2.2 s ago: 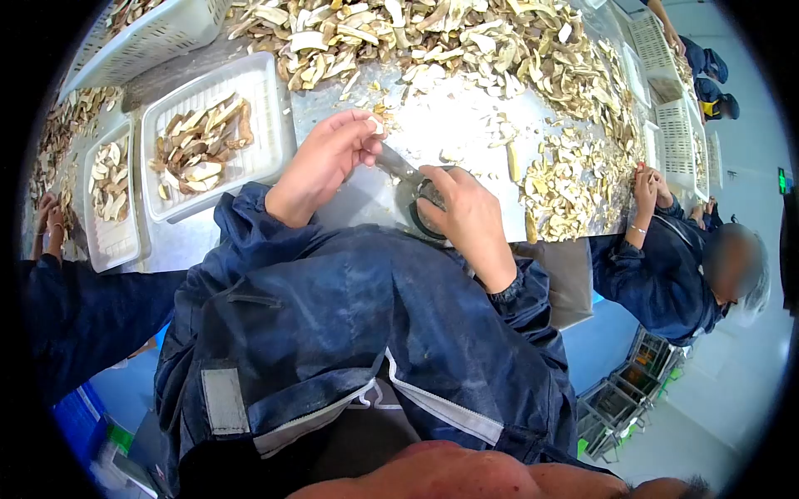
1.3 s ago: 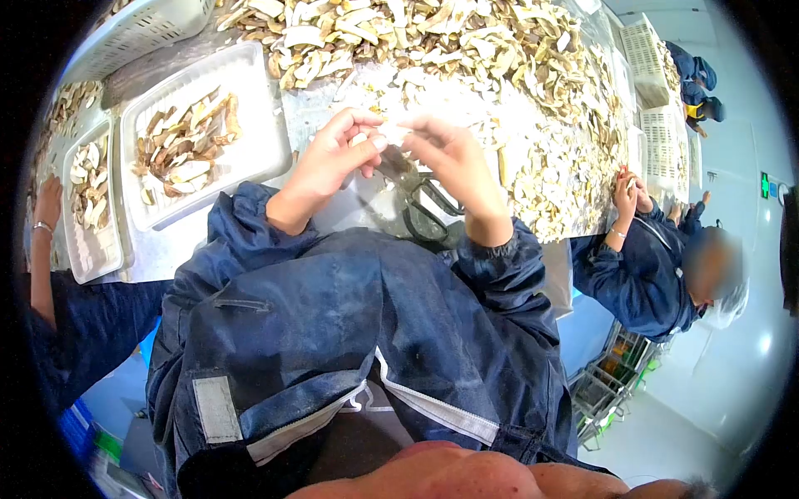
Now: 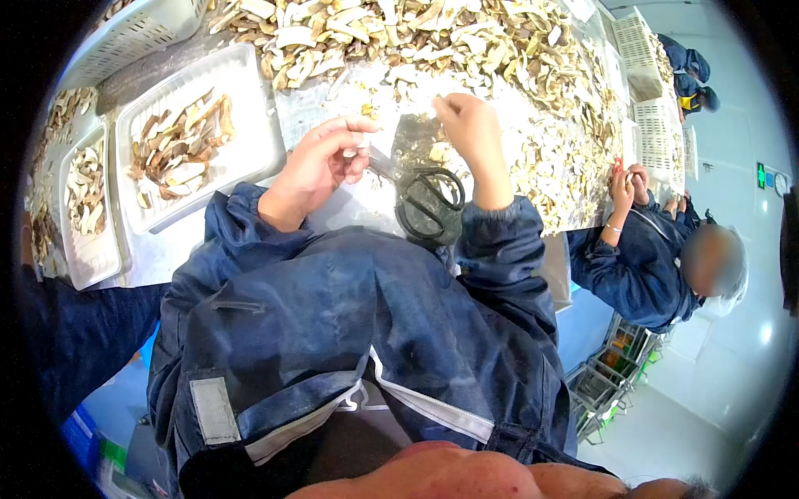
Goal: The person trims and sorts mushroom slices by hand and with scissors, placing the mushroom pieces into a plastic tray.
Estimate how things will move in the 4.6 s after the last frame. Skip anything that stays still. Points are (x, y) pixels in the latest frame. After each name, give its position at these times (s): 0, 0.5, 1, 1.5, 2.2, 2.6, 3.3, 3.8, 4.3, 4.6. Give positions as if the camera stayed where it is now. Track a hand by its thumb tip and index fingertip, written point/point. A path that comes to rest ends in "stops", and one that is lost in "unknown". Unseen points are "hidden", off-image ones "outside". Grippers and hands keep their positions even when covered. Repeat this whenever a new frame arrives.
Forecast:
handful of mushroom slices: (351, 151) (348, 150) (356, 144) (344, 151) (345, 151) (351, 138) (368, 180) (349, 148) (354, 144) (353, 154)
left hand: (361, 131)/(367, 136) (355, 127)/(367, 133) (360, 120)/(385, 124) (355, 126)/(370, 132) (352, 125)/(366, 136) (369, 135)/(375, 136) (393, 186)/(387, 194) (374, 147)/(383, 144) (364, 130)/(369, 139) (382, 153)/(381, 164)
right hand: (438, 108)/(439, 106) (432, 99)/(440, 94) (396, 109)/(400, 113) (419, 124)/(418, 127) (408, 89)/(416, 84) (403, 115)/(401, 115) (399, 179)/(399, 175) (413, 78)/(415, 66) (400, 149)/(401, 132) (399, 153)/(398, 142)

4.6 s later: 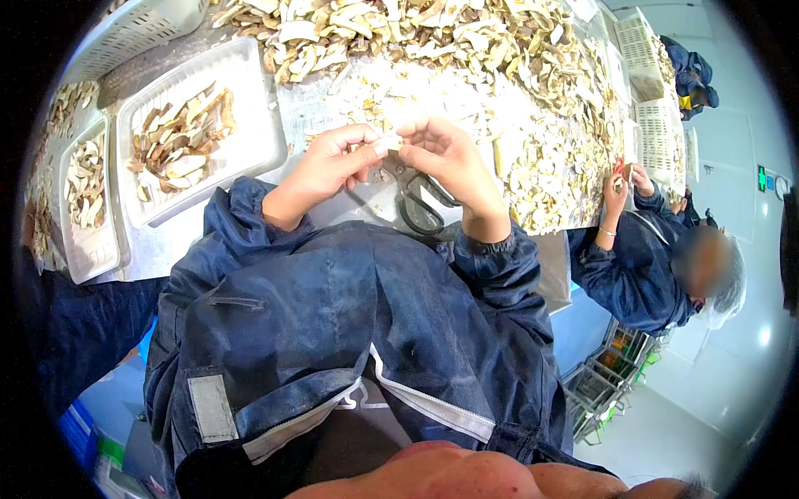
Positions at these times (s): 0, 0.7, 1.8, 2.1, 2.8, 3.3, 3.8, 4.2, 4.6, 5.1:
left hand: (383, 147)/(382, 158) (376, 143)/(383, 151) (339, 113)/(359, 120) (363, 132)/(369, 128) (364, 136)/(367, 134) (366, 137)/(368, 135) (365, 137)/(367, 136) (367, 138)/(370, 138) (365, 137)/(368, 137) (357, 122)/(379, 130)
right hand: (400, 147)/(399, 137) (412, 128)/(410, 123) (438, 122)/(440, 111) (449, 66)/(448, 51) (454, 114)/(446, 113) (459, 109)/(468, 102) (456, 102)/(451, 94) (459, 108)/(458, 105) (449, 113)/(448, 106) (421, 97)/(427, 97)

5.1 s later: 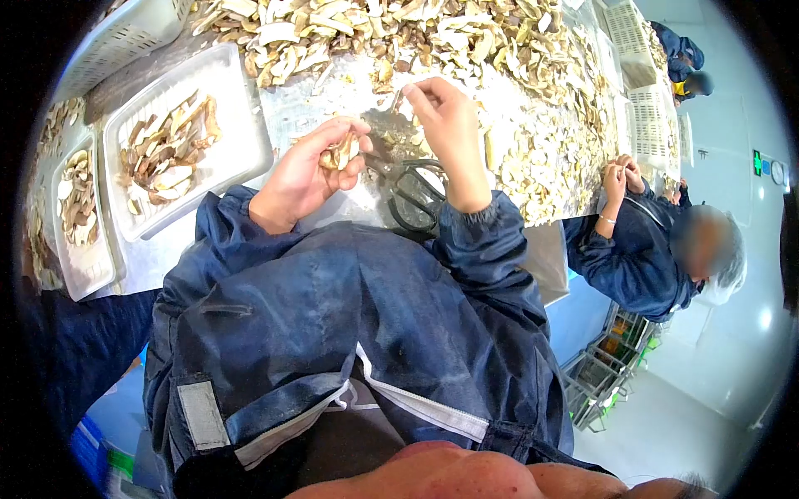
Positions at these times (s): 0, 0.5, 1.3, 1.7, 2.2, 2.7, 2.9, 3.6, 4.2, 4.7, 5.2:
left hand: (341, 122)/(364, 129) (342, 130)/(360, 128) (351, 131)/(363, 133) (330, 119)/(350, 127) (325, 114)/(356, 124) (327, 116)/(355, 127) (332, 116)/(363, 126) (327, 117)/(353, 127) (325, 115)/(359, 125) (322, 112)/(355, 126) (326, 117)/(357, 127)
right hand: (406, 93)/(413, 93) (412, 119)/(409, 127) (388, 116)/(384, 129) (386, 89)/(390, 88) (382, 81)/(386, 82) (392, 100)/(400, 95) (387, 98)/(390, 89) (413, 89)/(420, 81) (376, 100)/(378, 98) (400, 72)/(406, 65) (410, 93)/(409, 87)

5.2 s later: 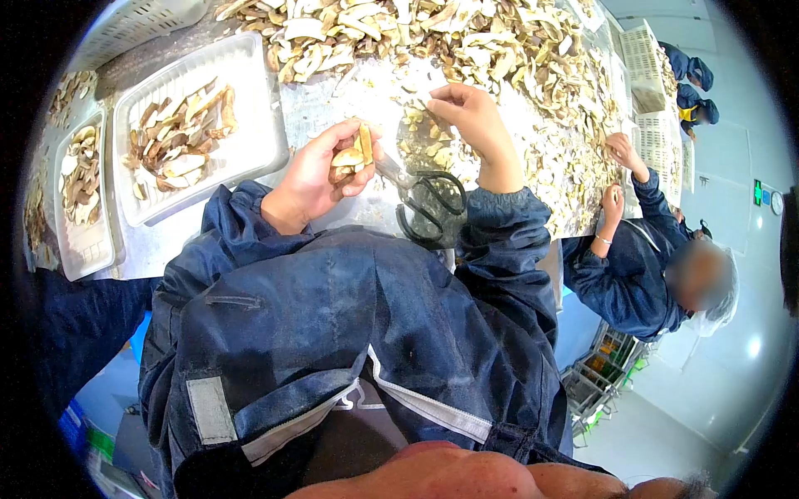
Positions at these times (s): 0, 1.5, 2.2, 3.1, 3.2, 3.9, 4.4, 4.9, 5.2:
handful of mushroom slices: (351, 153) (351, 154) (350, 154) (352, 155) (352, 155) (351, 153) (347, 151) (346, 151) (314, 164)
left hand: (349, 121)/(379, 134) (351, 121)/(377, 136) (350, 119)/(379, 136) (351, 121)/(377, 136) (351, 121)/(376, 136) (346, 116)/(377, 130) (345, 122)/(371, 131) (347, 122)/(369, 131) (306, 124)/(332, 134)
right hand: (431, 104)/(430, 98) (425, 74)/(419, 67) (424, 91)/(432, 92) (434, 95)/(434, 90) (434, 81)/(432, 74) (417, 99)/(426, 89) (424, 127)/(428, 118) (481, 67)/(496, 59) (446, 96)/(458, 84)

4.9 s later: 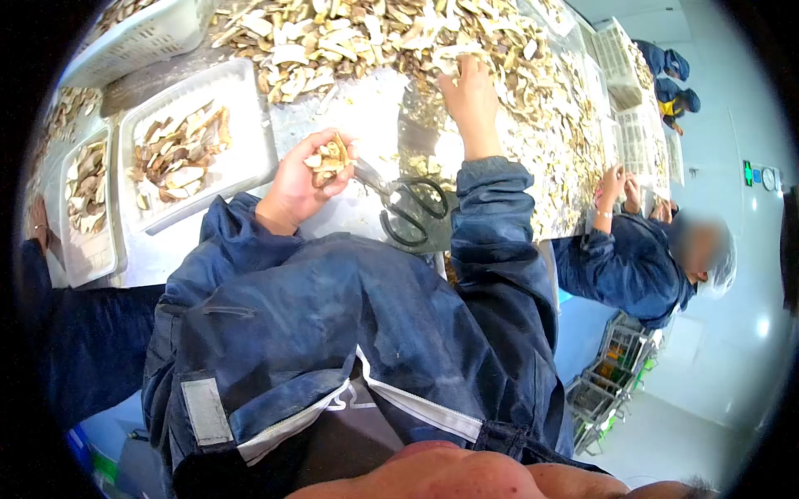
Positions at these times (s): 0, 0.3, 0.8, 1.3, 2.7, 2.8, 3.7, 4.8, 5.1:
black-handled scissors: (390, 193) (390, 193) (390, 193) (389, 193) (390, 209) (397, 200) (351, 207) stops
handful of mushroom slices: (328, 160) (298, 167) (179, 155) hidden hidden hidden hidden hidden hidden
pale mushroom slice: hidden (418, 90) (368, 170) (350, 177) (350, 179) (335, 171) hidden hidden hidden
pile of small mushroom scraps: (549, 191) (549, 191) (549, 191) (549, 191) (549, 191) (549, 191) (549, 191) (538, 217) (547, 213)
left hand: (328, 133)/(348, 140) (291, 133)/(314, 140) (177, 111)/(190, 99) (351, 181)/(354, 188) (356, 181)/(355, 191) (338, 174)/(343, 177) (362, 246)/(379, 212) (345, 248)/(360, 221) (343, 237)/(361, 217)
right hand: (449, 77)/(462, 68) (418, 106)/(429, 95) (374, 183)/(379, 152) (404, 219)/(411, 193) (385, 231)/(394, 206) (394, 228)/(406, 206) (384, 178)/(382, 159) (508, 199)/(510, 193) (534, 225)/(538, 223)

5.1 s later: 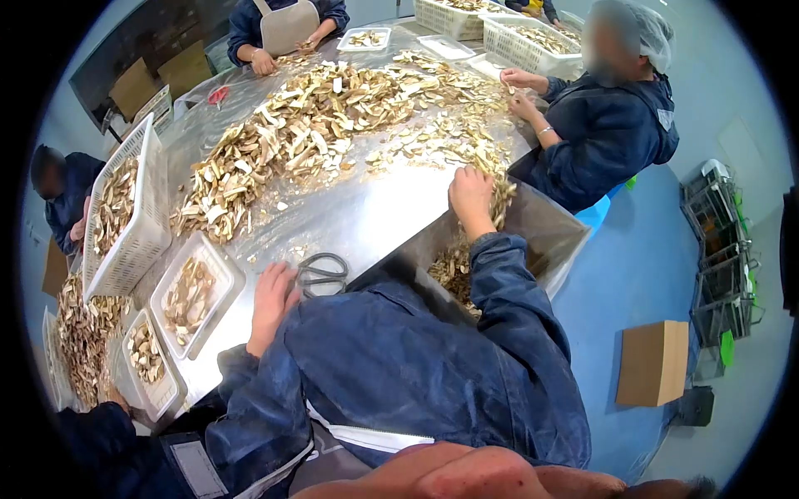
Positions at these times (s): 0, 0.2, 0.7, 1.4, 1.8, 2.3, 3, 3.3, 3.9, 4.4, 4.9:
pile of small mushroom scraps: (468, 162) (460, 160) (448, 141) stops
large heap of mushroom slices: (300, 127) (300, 127) (300, 127) (260, 153) (289, 139) (300, 135) (304, 144) (292, 136) (286, 141) (257, 150) (250, 155)
left hand: (294, 293)/(292, 271) (295, 288)/(292, 269) (238, 267)/(225, 245) (183, 219)/(182, 215) (206, 183)/(206, 181) (221, 125)/(218, 128) (223, 146)/(221, 140) (212, 158)/(204, 159) (266, 179)/(247, 175) (242, 229)/(226, 215) (242, 230)/(227, 212)
right hand: (457, 180)/(460, 176) (418, 172)/(426, 162) (371, 164)/(373, 159) (370, 166)/(370, 159) (369, 165)/(367, 158) (368, 166)/(367, 159) (364, 166)/(362, 159) (368, 159)/(366, 153) (315, 202)/(318, 180) (265, 169)/(266, 161) (250, 164)/(257, 164)

